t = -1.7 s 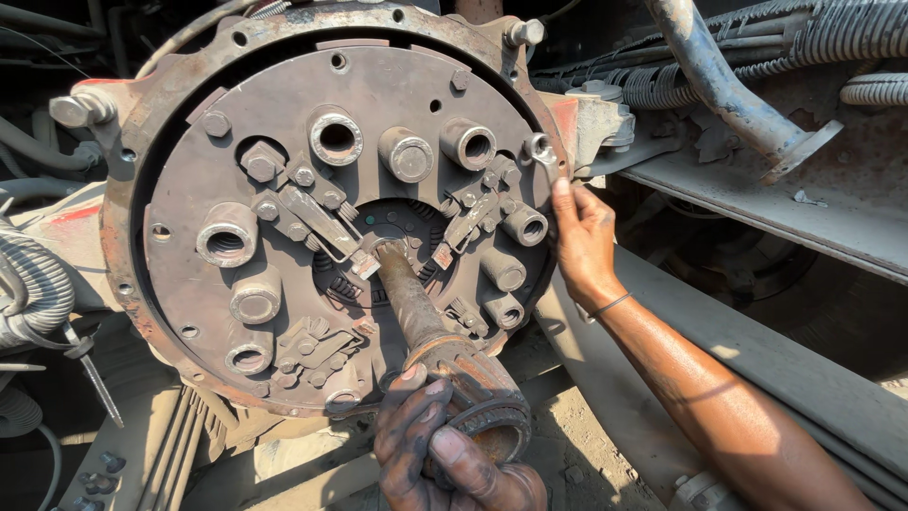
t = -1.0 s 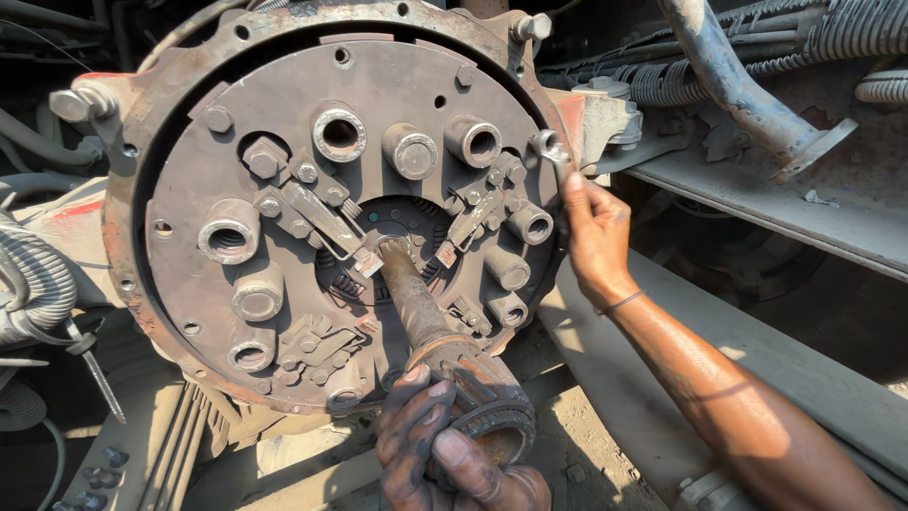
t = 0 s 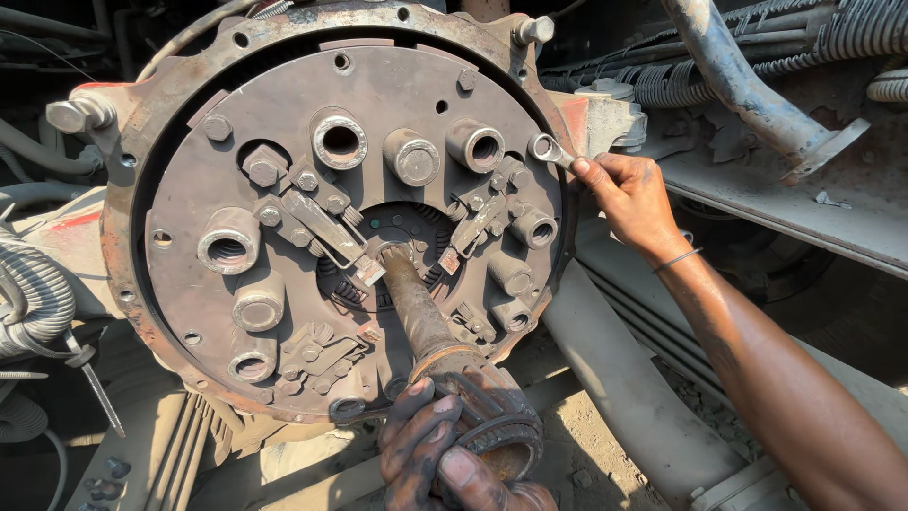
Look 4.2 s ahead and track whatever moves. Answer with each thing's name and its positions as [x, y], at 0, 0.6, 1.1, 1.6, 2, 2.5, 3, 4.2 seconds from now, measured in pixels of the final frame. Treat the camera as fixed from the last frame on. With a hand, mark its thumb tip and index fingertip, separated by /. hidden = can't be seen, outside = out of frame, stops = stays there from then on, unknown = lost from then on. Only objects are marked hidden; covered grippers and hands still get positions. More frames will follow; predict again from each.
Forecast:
metal ring spanner: [570, 163] [569, 168] [559, 177] [567, 168] [554, 183] [568, 164] [555, 170] [565, 202]
left hand: [448, 449]/[436, 425] [445, 450]/[439, 427] [453, 453]/[442, 430] [451, 450]/[443, 428] [442, 452]/[431, 429] [440, 455]/[429, 429] [425, 458]/[413, 426] [444, 439]/[434, 416]
right hand: [578, 163]/[582, 187] [578, 168]/[582, 190] [568, 190]/[558, 216] [575, 169]/[580, 189] [559, 187]/[552, 213] [579, 168]/[579, 171] [563, 172]/[565, 185] [584, 216]/[581, 254]

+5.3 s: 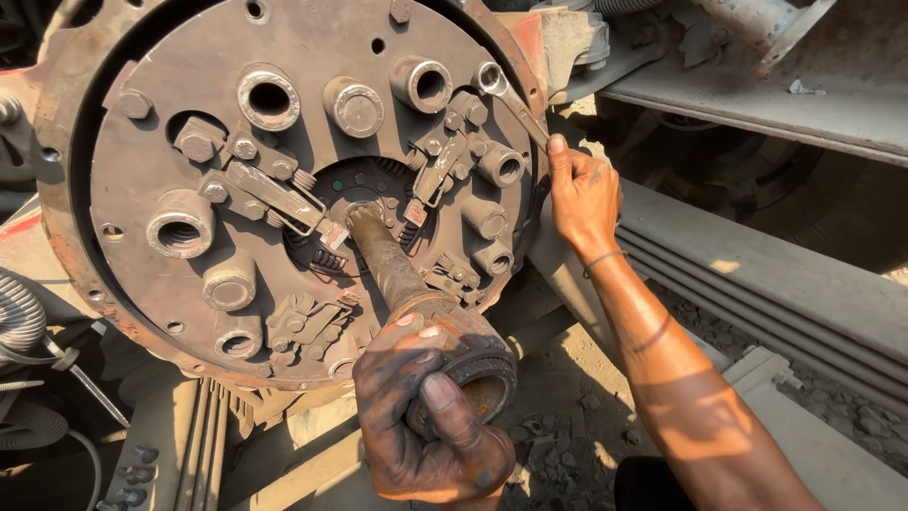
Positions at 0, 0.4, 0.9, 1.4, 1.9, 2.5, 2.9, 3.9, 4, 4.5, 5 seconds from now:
metal ring spanner: [535, 129] [548, 110] [539, 131] [529, 139] [540, 120] [544, 121] [559, 97] [526, 136] [548, 128] [548, 115] [536, 127]
right hand: [555, 146]/[565, 188] [567, 117]/[592, 163] [557, 146]/[569, 195] [536, 163]/[537, 203] [561, 125]/[583, 169] [567, 127]/[589, 167] [582, 95]/[607, 125] [544, 162]/[541, 209] [553, 150]/[561, 201] [568, 119]/[596, 166] [558, 149]/[570, 198]

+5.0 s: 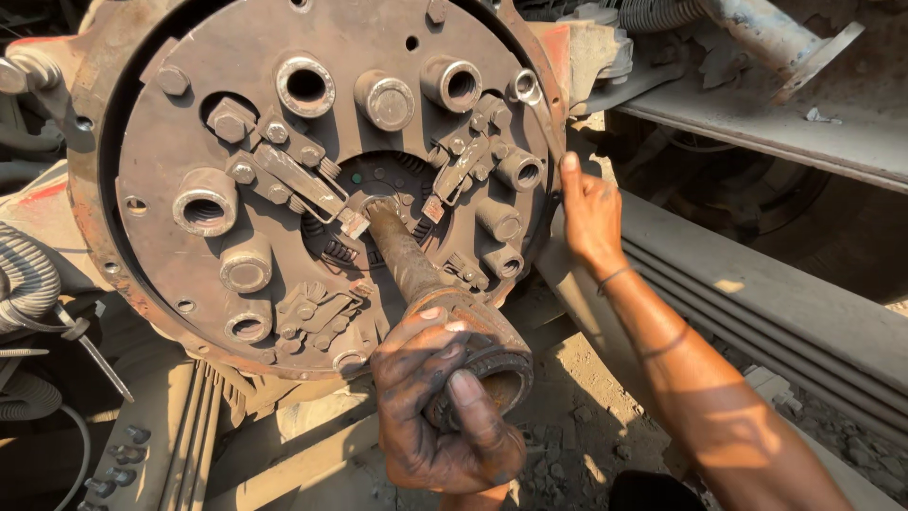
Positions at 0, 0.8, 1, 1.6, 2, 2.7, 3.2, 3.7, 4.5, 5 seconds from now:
metal ring spanner: [552, 136] [567, 121] [555, 129] [544, 140] [569, 121] [569, 120] [574, 113] [562, 129] [566, 123] [562, 130]
left hand: [460, 373]/[449, 350] [456, 370]/[449, 345] [458, 375]/[451, 351] [456, 375]/[448, 350] [457, 374]/[450, 356] [458, 381]/[449, 369] [462, 383]/[447, 371] [457, 380]/[450, 366] [460, 381]/[453, 375] [461, 371]/[452, 363]
right hand: [572, 159]/[580, 209] [586, 135]/[606, 182] [562, 147]/[575, 201] [561, 151]/[573, 207] [589, 132]/[613, 183] [593, 128]/[629, 172] [600, 116]/[634, 162] [586, 139]/[612, 192] [578, 139]/[608, 184] [583, 144]/[607, 192]

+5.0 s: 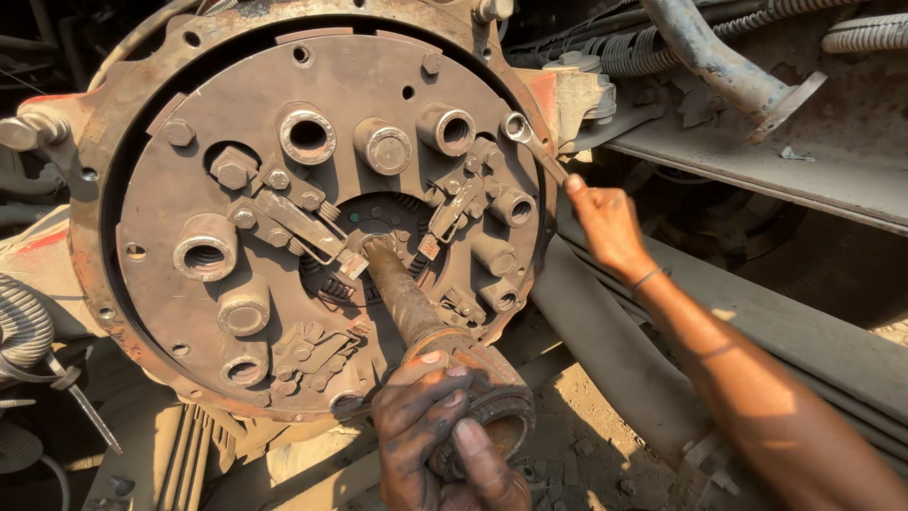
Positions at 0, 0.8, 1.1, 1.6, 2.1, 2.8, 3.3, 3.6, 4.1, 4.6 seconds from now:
metal ring spanner: [552, 165] [558, 156] [544, 177] [534, 181] [567, 147] [557, 161] [540, 176] [581, 175] [403, 6] [220, 7]
rusty splined gear shaft: [433, 339] [436, 339] [435, 339] [437, 338] [438, 341] [437, 340] [444, 325] stops
left hand: [462, 410]/[453, 402] [466, 414]/[457, 403] [466, 407]/[456, 393] [466, 406]/[454, 389] [472, 416]/[459, 403] [473, 412]/[463, 397] [478, 394]/[471, 378] [476, 380]/[468, 372] [213, 160]/[101, 52] [234, 145]/[141, 75]
right hand: [572, 178]/[597, 223] [568, 167]/[585, 214] [558, 205]/[570, 251] [547, 211]/[556, 257] [589, 157]/[630, 194] [569, 178]/[586, 227] [547, 200]/[547, 245] [579, 185]/[574, 239] [376, 31]/outside outside

